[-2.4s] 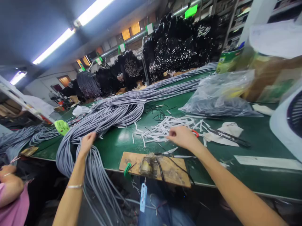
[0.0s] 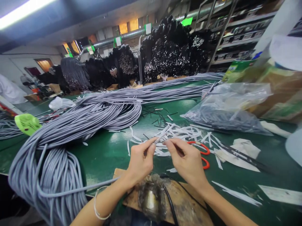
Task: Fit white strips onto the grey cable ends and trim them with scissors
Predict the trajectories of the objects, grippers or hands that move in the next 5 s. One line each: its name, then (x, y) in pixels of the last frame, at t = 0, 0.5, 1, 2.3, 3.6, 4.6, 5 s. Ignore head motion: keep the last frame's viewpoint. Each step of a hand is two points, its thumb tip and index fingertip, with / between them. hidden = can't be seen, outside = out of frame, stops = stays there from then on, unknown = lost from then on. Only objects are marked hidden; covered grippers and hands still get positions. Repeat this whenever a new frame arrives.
grey cable: (104, 183) (105, 181) (103, 184) (104, 180) (98, 190) stops
left hand: (154, 145)/(159, 139) (156, 148)/(161, 142) (152, 141)/(154, 139) (152, 146)/(155, 142) (150, 138)/(150, 147) (152, 141)/(153, 146) (159, 144)/(155, 154)
right hand: (165, 141)/(163, 144) (163, 144)/(159, 152) (162, 147)/(161, 154) (159, 151)/(158, 160) (160, 146)/(158, 153) (159, 145)/(160, 144) (159, 143)/(159, 149)

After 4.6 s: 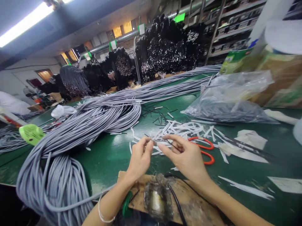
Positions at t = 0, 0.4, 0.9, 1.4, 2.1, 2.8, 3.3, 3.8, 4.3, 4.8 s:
grey cable: (103, 191) (103, 193) (101, 194) (107, 188) (113, 181) (111, 186) (107, 186) (105, 192) (96, 197) (96, 199)
white strip: hidden hidden hidden hidden hidden hidden hidden (156, 147) (163, 142) (163, 141)
left hand: (153, 140)/(155, 146) (159, 143)/(157, 153) (155, 140)/(155, 146) (156, 146)/(156, 143) (155, 147)/(156, 145) (160, 145)/(161, 148) (153, 136)/(152, 147) (155, 138)/(154, 148) (160, 144)/(158, 155) (159, 146)/(163, 150)
right hand: (160, 144)/(161, 144) (159, 142)/(161, 149) (164, 145)/(160, 149) (164, 146)/(163, 154) (164, 147)/(167, 160) (167, 139)/(164, 140) (161, 141)/(162, 148) (158, 144)/(158, 147) (161, 142)/(162, 147) (170, 137)/(169, 142)

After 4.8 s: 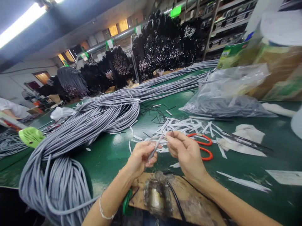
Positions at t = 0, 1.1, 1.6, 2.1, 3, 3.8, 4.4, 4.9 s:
white strip: (160, 139) (154, 139) (155, 139) (158, 147) (160, 145) (156, 141) (159, 142) (158, 147)
left hand: (156, 145)/(160, 148) (155, 142)/(154, 147) (155, 139)/(154, 147) (161, 150)/(151, 144) (157, 149)/(152, 153) (152, 144)/(157, 143) (154, 144)/(156, 151) (155, 150)/(162, 150)
right hand: (167, 135)/(166, 139) (158, 143)/(158, 148) (157, 145)/(154, 145) (162, 143)/(160, 145) (156, 146)/(154, 150) (156, 145)/(155, 148) (165, 136)/(161, 139) (160, 142)/(162, 149)

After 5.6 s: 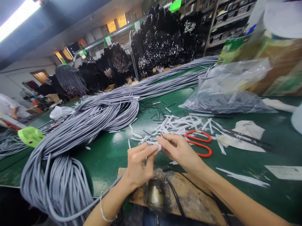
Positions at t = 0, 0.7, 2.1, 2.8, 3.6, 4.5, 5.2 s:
grey cable: (109, 188) (113, 182) (109, 181) (88, 208) (88, 200) (95, 198) (85, 207)
red-handled scissors: (193, 141) (193, 141) (193, 141) (191, 139) (157, 145) (160, 135) (164, 138)
white strip: (159, 147) (158, 144) (153, 143) (146, 153) (147, 138) hidden hidden
left hand: (155, 151)/(161, 150) (155, 149)/(159, 147) (148, 144)/(155, 142) (144, 140)/(148, 142) (143, 139)/(147, 146) (150, 145)/(150, 143) (145, 135)/(150, 138)
right hand: (155, 138)/(165, 151) (158, 141)/(161, 145) (154, 145)/(160, 157) (203, 143)/(194, 141) (158, 142)/(161, 139) (149, 138)/(156, 138) (149, 141)/(161, 140)

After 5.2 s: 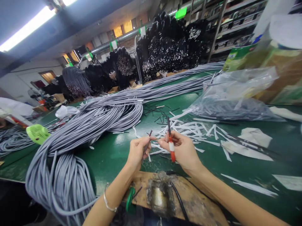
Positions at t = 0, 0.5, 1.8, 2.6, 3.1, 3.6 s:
grey cable: (93, 202) (93, 202) (113, 180) outside outside outside
red-handled scissors: (171, 141) (169, 142) (164, 154) (179, 136) (192, 142) (204, 148)
left hand: (150, 137)/(155, 140) (149, 135)/(151, 138) (142, 148)/(150, 154) (129, 143)/(131, 135) outside (80, 156)/(78, 150)
right hand: (155, 143)/(166, 143) (155, 142)/(165, 143) (156, 149)/(163, 153) (170, 130)/(185, 144) unknown

